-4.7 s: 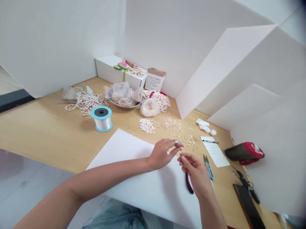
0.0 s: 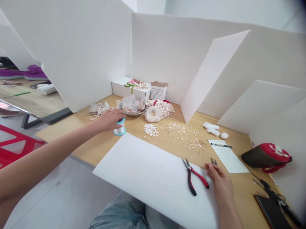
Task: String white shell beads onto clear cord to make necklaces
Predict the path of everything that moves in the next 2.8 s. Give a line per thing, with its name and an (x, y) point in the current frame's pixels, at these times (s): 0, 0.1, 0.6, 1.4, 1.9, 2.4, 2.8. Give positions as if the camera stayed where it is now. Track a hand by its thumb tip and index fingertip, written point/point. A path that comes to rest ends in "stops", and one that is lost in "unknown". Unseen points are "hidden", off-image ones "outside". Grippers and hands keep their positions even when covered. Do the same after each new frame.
left hand: (122, 124)/(126, 118) (119, 123)/(124, 118) (123, 121)/(122, 118) (128, 126)/(132, 123) (129, 134)/(134, 132) (128, 134)/(132, 133) (127, 134)/(131, 131)

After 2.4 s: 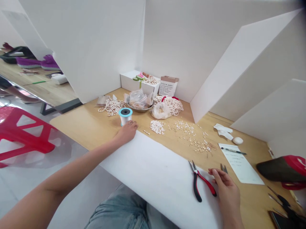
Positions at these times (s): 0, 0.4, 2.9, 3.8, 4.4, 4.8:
right hand: (213, 170)/(212, 170) (212, 170)/(211, 170) (213, 164)/(211, 165) stops

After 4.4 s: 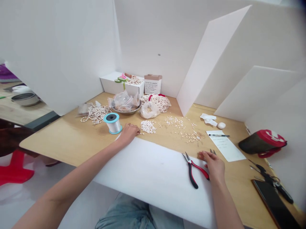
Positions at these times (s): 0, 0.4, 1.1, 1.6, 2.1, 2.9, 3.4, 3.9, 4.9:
left hand: (140, 133)/(139, 135) (139, 133)/(138, 135) (141, 135)/(141, 134) (139, 133)/(138, 134) (123, 125)/(129, 122) (121, 125)/(125, 119) (124, 133)/(129, 132) (123, 134)/(130, 131) unknown

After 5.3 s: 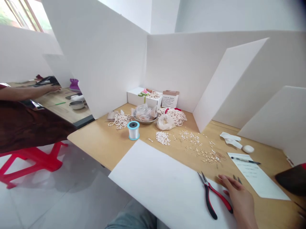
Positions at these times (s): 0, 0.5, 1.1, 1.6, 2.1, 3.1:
thin metal beading pin: hidden hidden (219, 169) (199, 167) (192, 157) (208, 158)
right hand: (221, 174)/(221, 176) (221, 174)/(221, 175) (222, 170)/(220, 171) (202, 169)/(199, 171) (198, 156)/(196, 159) (210, 159)/(211, 162)

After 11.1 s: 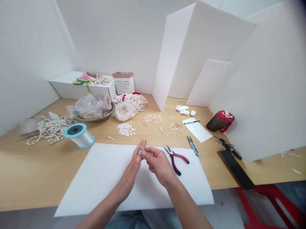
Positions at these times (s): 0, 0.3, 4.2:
thin metal beading pin: (142, 153) (141, 159) (165, 169)
left hand: (140, 155)/(144, 142) (136, 156)/(148, 147) unknown
right hand: (143, 153)/(141, 154) (142, 158)/(139, 159) (167, 167)/(165, 169)

